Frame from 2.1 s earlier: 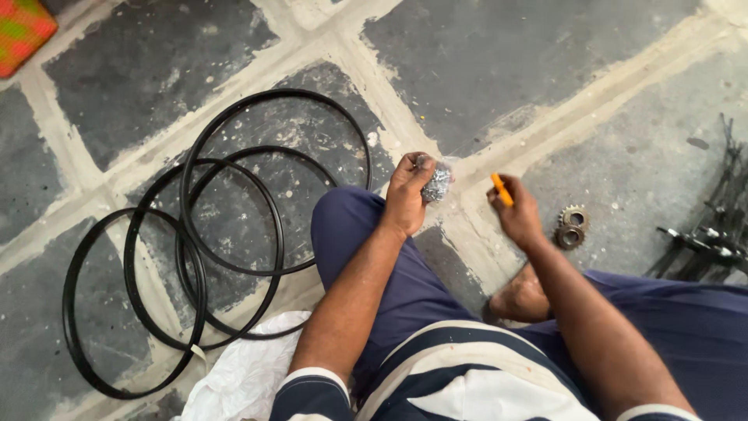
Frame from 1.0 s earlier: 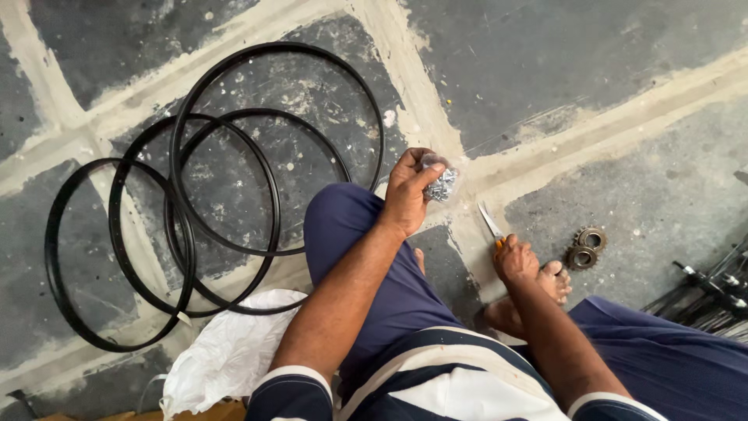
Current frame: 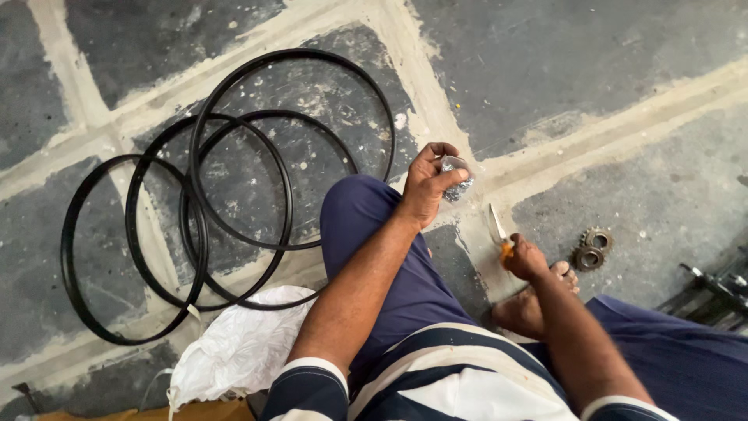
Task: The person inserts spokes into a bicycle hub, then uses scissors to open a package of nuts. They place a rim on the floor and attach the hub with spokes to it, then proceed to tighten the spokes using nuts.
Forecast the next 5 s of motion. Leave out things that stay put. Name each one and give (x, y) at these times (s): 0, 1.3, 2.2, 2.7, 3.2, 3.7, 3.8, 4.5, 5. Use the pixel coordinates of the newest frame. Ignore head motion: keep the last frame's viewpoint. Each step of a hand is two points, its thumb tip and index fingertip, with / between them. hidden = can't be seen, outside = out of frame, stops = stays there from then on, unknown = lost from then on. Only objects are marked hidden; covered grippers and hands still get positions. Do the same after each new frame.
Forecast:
orange-handled scissors: (503, 237) (530, 247) (537, 212) (470, 276) (479, 278) stops
small clear plastic packet: (456, 179) (488, 212) (492, 223) (486, 204) (592, 244) (636, 239) (623, 245) (644, 238) (683, 226)
small silver spoke nuts: (457, 185) (486, 220) (490, 223) (485, 209) (587, 250) (632, 244) (632, 241) (627, 221) (664, 238)
left hand: (464, 174)/(456, 152) (498, 218)/(487, 182) (505, 232)/(500, 197) (495, 198)/(492, 190) (597, 241)/(603, 220) (360, 198)/(342, 196) (353, 196)/(337, 196) (356, 195)/(339, 193) (347, 206)/(333, 202)
right hand: (504, 250)/(509, 239) (528, 277)/(526, 225) (516, 243)/(538, 207) (470, 257)/(467, 245) (589, 243)/(582, 220) (629, 223)/(628, 221) (617, 244)/(627, 241) (635, 244)/(656, 238) (669, 227)/(696, 223)

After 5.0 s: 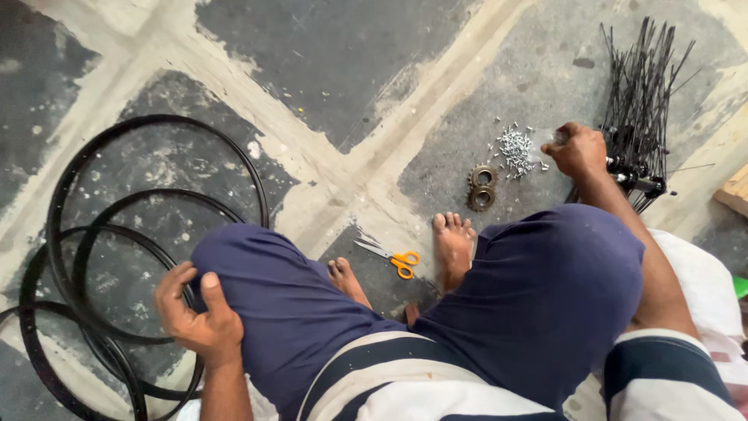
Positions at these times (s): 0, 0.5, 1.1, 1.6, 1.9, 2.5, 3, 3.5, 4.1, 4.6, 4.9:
small clear plastic packet: (552, 140) (531, 132) (246, 267) hidden hidden hidden hidden hidden hidden hidden hidden
black bicycle rim: (158, 228) (158, 228) (158, 228) (158, 228) (177, 233) (161, 202) (303, 103) (376, 99) (365, 127) (356, 127) (358, 166)
left hand: (208, 274)/(194, 275) (244, 298)/(226, 294) (230, 278)/(237, 273) (245, 313)/(235, 311) (216, 307)/(189, 326) (99, 269)/(73, 265) (315, 162)/(312, 160) (406, 139)/(384, 112) (407, 158)/(381, 118) (398, 148)/(376, 115) (404, 162)/(389, 130)
right hand: (541, 147)/(561, 133) (548, 145)/(547, 110) (377, 230)/(372, 202) (422, 213)/(424, 190) (456, 213)/(442, 164) (459, 248)/(458, 219) (429, 258)/(428, 236) (380, 229)/(381, 212) (379, 244)/(382, 227) (366, 249)/(370, 223) (385, 230)/(393, 206)

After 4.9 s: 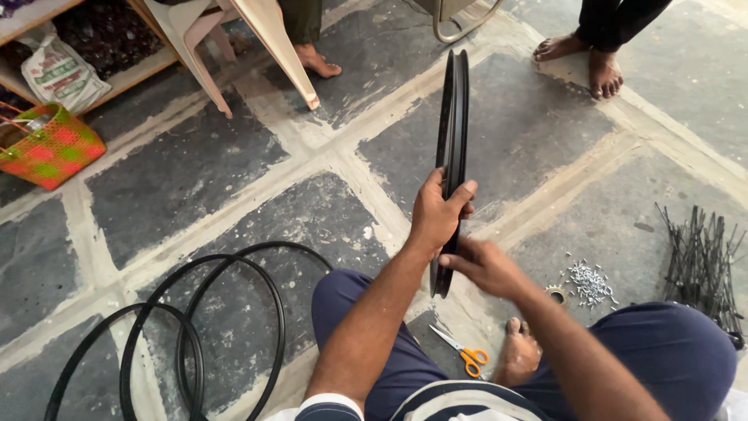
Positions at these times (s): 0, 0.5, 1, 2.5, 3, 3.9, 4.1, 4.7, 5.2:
black bicycle rim: (451, 171) (456, 173) (488, 156) (417, 226) (423, 270) stops
black hub with spokes: (699, 269) (699, 269) (699, 269) hidden (588, 336) (517, 277) (529, 282) (434, 213) (401, 279)
left hand: (473, 184)/(464, 175) (476, 192)/(468, 188) (507, 203)/(492, 211) (448, 309)/(444, 295) (579, 361)/(561, 304) (597, 182)/(552, 192) (600, 173)/(555, 193) (426, 122)/(422, 132) (385, 245)/(383, 246)
right hand: (443, 273)/(449, 265) (450, 274)/(449, 265) (746, 328)/outside unknown

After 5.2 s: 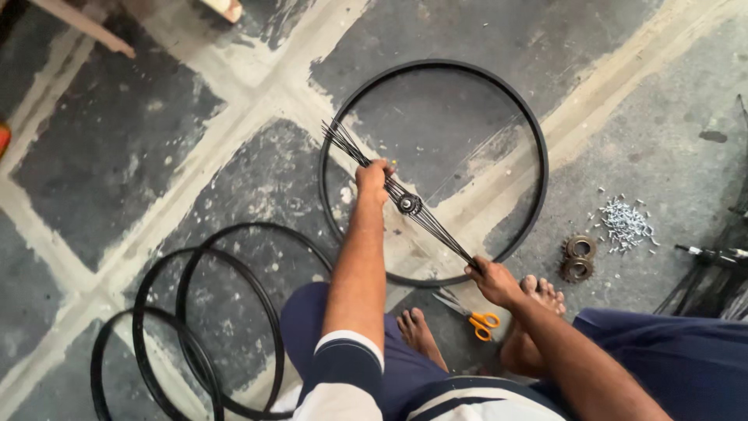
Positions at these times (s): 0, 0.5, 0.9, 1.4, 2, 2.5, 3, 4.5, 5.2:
black hub with spokes: (408, 203) (428, 163) (431, 159) (429, 156) (439, 164) (437, 161) (442, 158) (440, 162) (434, 161)
left hand: (384, 157)/(383, 157) (424, 177)/(409, 176) (446, 217)/(421, 188) (437, 210)/(427, 199) (436, 207)/(438, 204) (433, 207)/(428, 204) (432, 212)/(431, 202) (436, 209)/(437, 203) (440, 200)/(437, 199)
right hand: (465, 267)/(472, 268) (440, 244)/(444, 251) (429, 251)/(432, 247) (452, 196)/(452, 200) (443, 193)/(445, 195) (450, 189)/(457, 186) (453, 176)/(452, 174) (469, 156)/(467, 155) (439, 189)/(441, 182)

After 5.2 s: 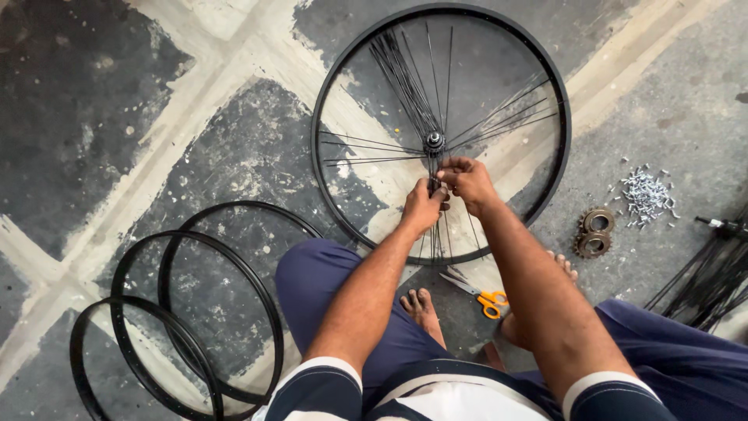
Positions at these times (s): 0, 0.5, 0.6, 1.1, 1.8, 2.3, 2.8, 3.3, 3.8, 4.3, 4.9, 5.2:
black bicycle rim: (441, 134) (441, 134) (441, 134) (441, 134) (441, 134) (441, 134) (441, 134) (441, 134) (441, 134) (437, 136) (425, 92) (422, 142)
black hub with spokes: (434, 143) (433, 142) (432, 140) (439, 140) (441, 138) (436, 138) (424, 141) (437, 134) (431, 139) (429, 141) (418, 125) (418, 128)
left hand: (442, 190)/(439, 188) (437, 187)/(438, 186) (437, 186)/(440, 184) (440, 188)/(437, 182) (443, 185)/(440, 184) (441, 179)/(439, 184) (437, 175)/(428, 176) (445, 171)/(434, 168) (447, 176)/(443, 182) (451, 185)/(438, 187) (457, 183)/(428, 158) (453, 181)/(426, 158)
right hand: (440, 176)/(443, 166) (453, 169)/(462, 153) (454, 172)/(467, 152) (449, 191)/(464, 178) (443, 198)/(449, 191) (442, 203)/(444, 202) (448, 195)/(443, 198) (456, 187)/(454, 187) (453, 193)/(445, 194) (537, 193)/(557, 196) (566, 149)/(568, 158) (597, 162)/(585, 184)

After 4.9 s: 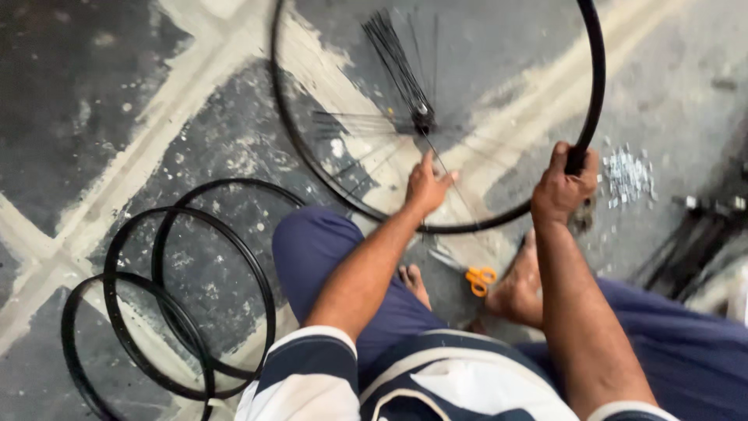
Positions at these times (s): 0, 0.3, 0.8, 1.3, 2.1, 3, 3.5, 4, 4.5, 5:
black bicycle rim: (437, 76) (429, 122) (459, 194) (494, 244) (502, 185) (524, 176) (527, 212) (531, 220) (487, 128) (487, 113)
right hand: (563, 145)/(565, 155) (592, 158)/(580, 180) (622, 176)/(602, 195) (622, 185)/(600, 205) (670, 181)/(650, 180) (707, 147)/(681, 162) (697, 139)/(676, 159) (693, 139)/(675, 158) (634, 141)/(619, 155) (613, 121)/(610, 140)

